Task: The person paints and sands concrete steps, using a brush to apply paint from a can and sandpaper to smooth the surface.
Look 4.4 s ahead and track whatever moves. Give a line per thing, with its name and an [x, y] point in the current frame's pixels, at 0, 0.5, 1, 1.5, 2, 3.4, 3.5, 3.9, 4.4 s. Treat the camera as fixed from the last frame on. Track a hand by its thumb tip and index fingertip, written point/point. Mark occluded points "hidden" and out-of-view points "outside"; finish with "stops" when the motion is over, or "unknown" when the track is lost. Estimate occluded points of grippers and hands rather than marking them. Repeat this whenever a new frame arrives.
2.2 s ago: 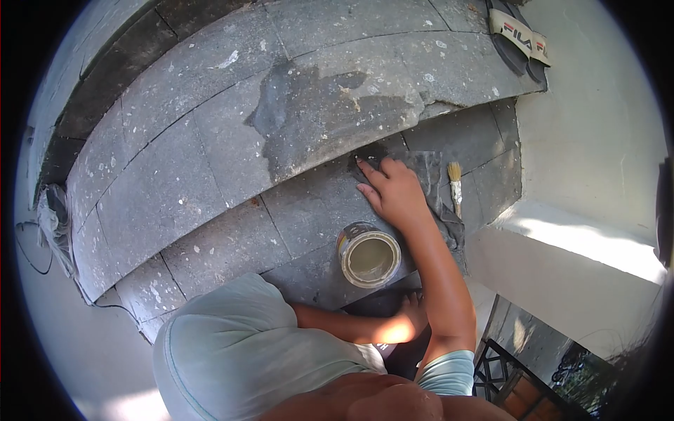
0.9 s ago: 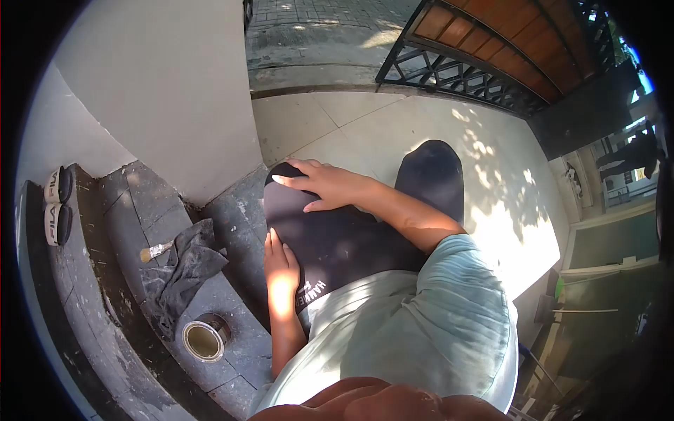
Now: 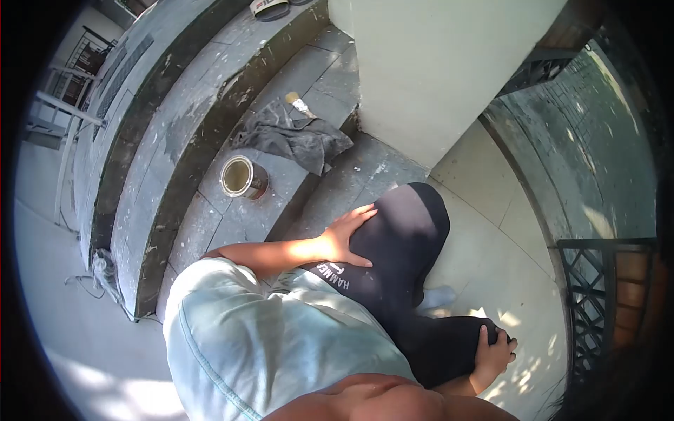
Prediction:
left hand: [366, 265]/[375, 211] [365, 266]/[374, 211] [365, 265]/[374, 212] [367, 265]/[371, 214] [367, 256]/[370, 215] [367, 247]/[381, 216] stops
right hand: [483, 330]/[498, 333] [484, 328]/[497, 331] [484, 325]/[497, 329] [487, 313]/[505, 292] [409, 269]/[405, 237] [441, 256]/[416, 242] [443, 259]/[419, 244] [441, 252]/[414, 239] [438, 250]/[415, 238]

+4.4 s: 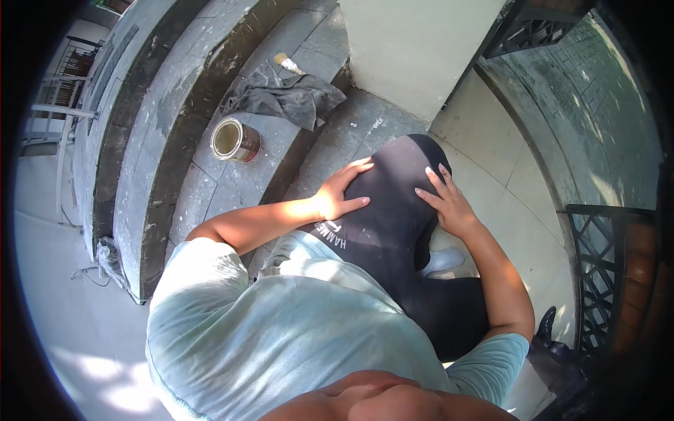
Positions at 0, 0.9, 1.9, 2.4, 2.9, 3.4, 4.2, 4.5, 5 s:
left hand: [364, 201]/[372, 165] [382, 159]/[388, 153] [373, 192]/[376, 159] [367, 137]/[361, 126] [369, 153]/[367, 136] [382, 141]/[388, 130] [390, 141]/[384, 145] [386, 134]/[390, 128] [398, 143]/[402, 119]
right hand: [442, 204]/[417, 191] [438, 221]/[416, 196] [437, 217]/[415, 193] [440, 213]/[417, 195] [439, 209]/[417, 195] [438, 212]/[417, 204] stops

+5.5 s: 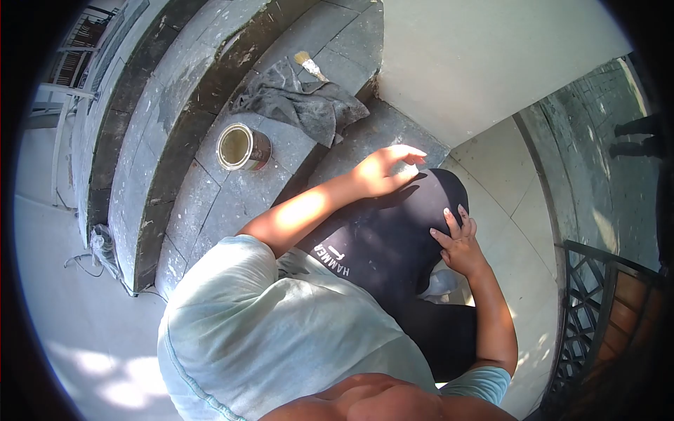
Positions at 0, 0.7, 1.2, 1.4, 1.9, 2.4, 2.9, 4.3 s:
left hand: [414, 175]/[423, 156] [352, 309]/[373, 294] outside outside [384, 413]/[385, 413] [382, 243]/[385, 218] [386, 269]/[397, 222] [406, 259]/[415, 216]
right hand: [444, 250]/[429, 235] [444, 252]/[431, 232] [442, 254]/[427, 232] [444, 253]/[427, 229] [442, 258]/[429, 232] [442, 257]/[432, 231] [444, 253]/[435, 228] [438, 256]/[432, 249]

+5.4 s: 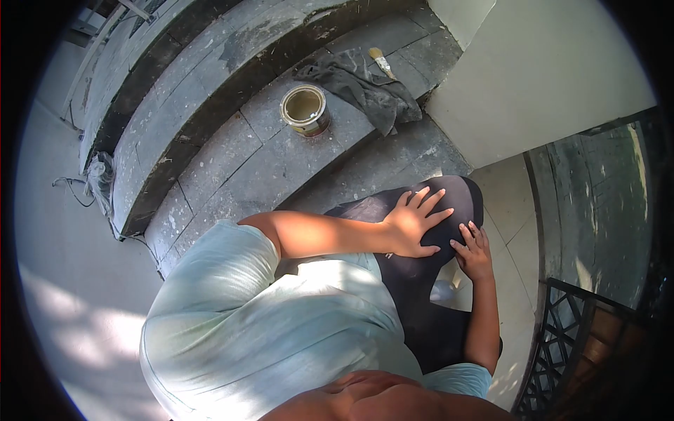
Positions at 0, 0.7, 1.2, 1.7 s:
left hand: [434, 248]/[450, 210] [429, 245]/[445, 214] [432, 241]/[447, 213] [396, 155]/[381, 128]
right hand: [456, 251]/[452, 244] [462, 252]/[456, 233] stops

